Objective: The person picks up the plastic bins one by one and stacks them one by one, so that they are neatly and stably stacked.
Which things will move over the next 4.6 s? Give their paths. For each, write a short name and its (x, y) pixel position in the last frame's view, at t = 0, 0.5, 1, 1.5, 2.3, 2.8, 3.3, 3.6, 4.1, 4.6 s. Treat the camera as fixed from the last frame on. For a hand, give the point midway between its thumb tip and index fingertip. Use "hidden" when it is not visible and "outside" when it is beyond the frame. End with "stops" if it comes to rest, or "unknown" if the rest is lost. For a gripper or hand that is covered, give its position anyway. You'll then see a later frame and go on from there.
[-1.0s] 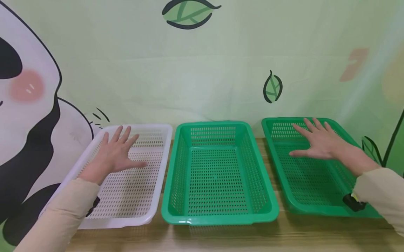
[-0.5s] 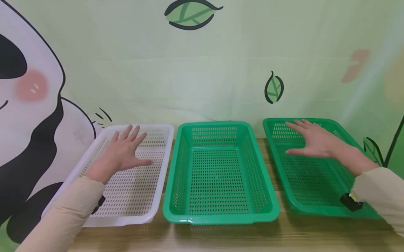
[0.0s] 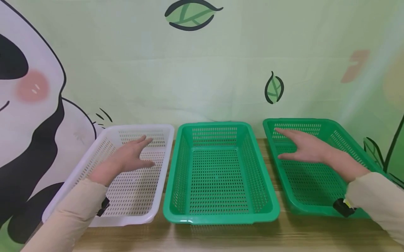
green plastic basket: (218, 174) (218, 174) (218, 174) (218, 174) (218, 174) (218, 174) (216, 171) (216, 168) (208, 161) (195, 156)
left hand: (155, 149) (162, 152) (165, 153) (171, 156) (174, 162) (174, 162) (171, 159) (169, 157) (159, 146) (145, 141)
right hand: (268, 142) (264, 137) (261, 138) (257, 145) (254, 154) (254, 157) (254, 153) (255, 147) (251, 139) (241, 135)

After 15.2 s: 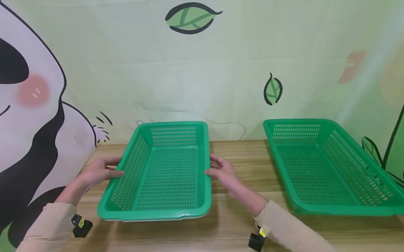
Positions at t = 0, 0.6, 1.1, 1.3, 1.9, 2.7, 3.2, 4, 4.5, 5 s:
white plastic basket: (153, 220) (157, 220) (161, 220) (162, 220) stops
green plastic basket: (165, 173) (169, 172) (172, 172) (173, 172) (176, 172) stops
left hand: (128, 162) (131, 161) (134, 161) (135, 161) (138, 161) (137, 157) (168, 143) (235, 150) (254, 158) (268, 164)
right hand: (205, 160) (208, 160) (210, 160) (211, 160) (214, 160) (215, 160) (229, 151) (247, 141) (266, 136) (287, 134)

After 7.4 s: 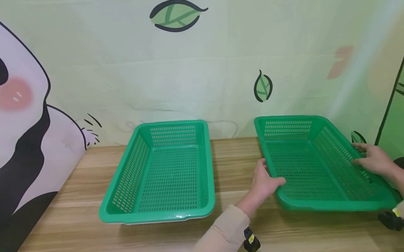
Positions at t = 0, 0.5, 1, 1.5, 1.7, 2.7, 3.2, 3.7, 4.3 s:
green plastic basket: (308, 166) (303, 162) (298, 160) (290, 157) (285, 155) (255, 153) (241, 145) (234, 142) (238, 150)
left hand: (268, 166) (263, 164) (256, 164) (246, 160) (240, 159) (199, 154) (184, 146) (175, 145) (172, 148)
right hand: (340, 150) (335, 143) (329, 142) (319, 138) (315, 134) (289, 130) (278, 122) (274, 121) (277, 123)

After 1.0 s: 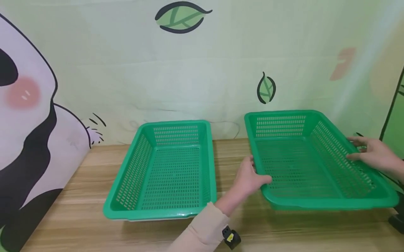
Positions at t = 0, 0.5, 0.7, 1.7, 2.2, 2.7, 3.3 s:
green plastic basket: (300, 162) (292, 158) (286, 156) (257, 153) (244, 145) (236, 142) (240, 150)
left hand: (258, 165) (248, 161) (242, 159) (202, 154) (186, 146) (178, 145) (175, 147)
right hand: (332, 145) (322, 139) (317, 136) (292, 131) (281, 123) (276, 122) (279, 125)

